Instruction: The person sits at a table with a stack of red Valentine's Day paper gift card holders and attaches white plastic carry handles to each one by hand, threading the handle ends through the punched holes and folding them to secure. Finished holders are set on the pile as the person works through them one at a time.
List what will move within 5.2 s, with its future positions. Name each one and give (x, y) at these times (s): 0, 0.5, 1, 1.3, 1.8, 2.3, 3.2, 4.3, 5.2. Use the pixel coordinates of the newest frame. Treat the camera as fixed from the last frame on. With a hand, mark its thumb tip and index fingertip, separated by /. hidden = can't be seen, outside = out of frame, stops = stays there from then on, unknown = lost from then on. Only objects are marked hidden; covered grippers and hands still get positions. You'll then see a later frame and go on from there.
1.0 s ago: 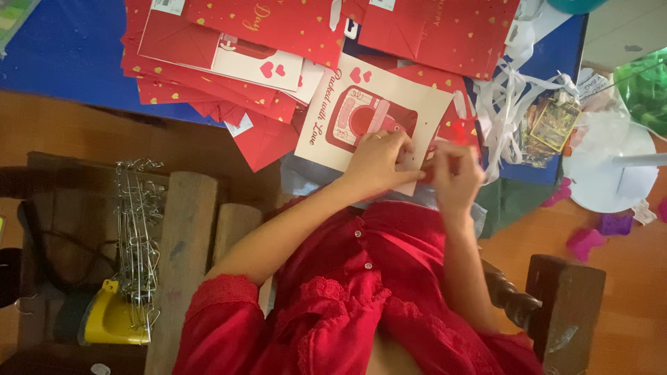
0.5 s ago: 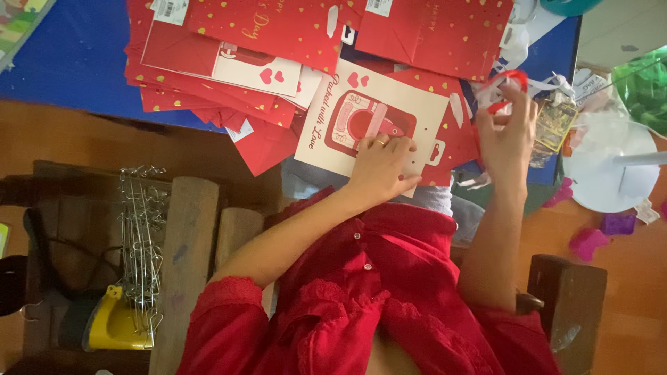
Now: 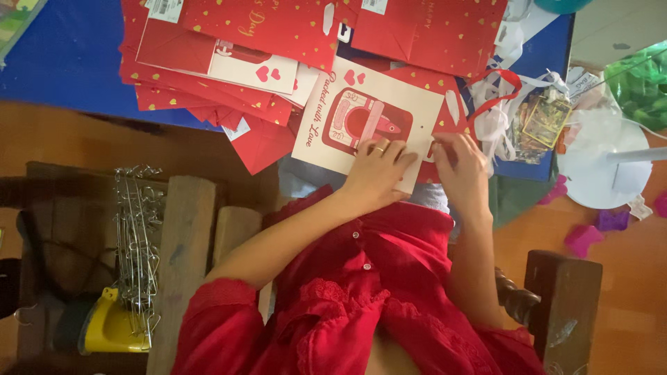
cream and red 'Packed with Love' gift bag: (367, 125) (375, 119) (415, 108) (352, 142) (340, 148) (347, 147) (352, 145) (363, 125) (363, 129)
left hand: (407, 197)/(416, 156) (421, 168)/(419, 158) (437, 202)/(440, 205) (412, 156)/(423, 144) (393, 135)/(389, 118) (399, 150)/(402, 148) (409, 148)/(398, 142) (390, 117)/(387, 124) (405, 134)/(398, 110)
right hand: (437, 147)/(438, 135) (459, 153)/(464, 140) (485, 151)/(478, 149) (422, 157)/(425, 137) (409, 156)/(401, 150) (394, 163)/(414, 125) (405, 148)/(403, 147) (415, 137)/(414, 134) (417, 137)/(413, 140)

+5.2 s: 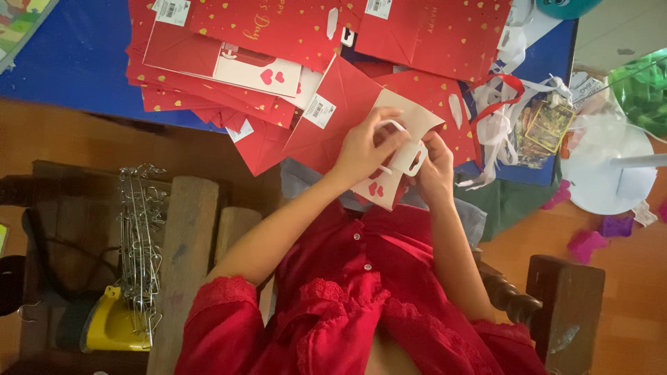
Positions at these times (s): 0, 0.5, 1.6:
left hand: (403, 137)/(397, 114) (399, 130)/(396, 127) (409, 140)/(410, 130)

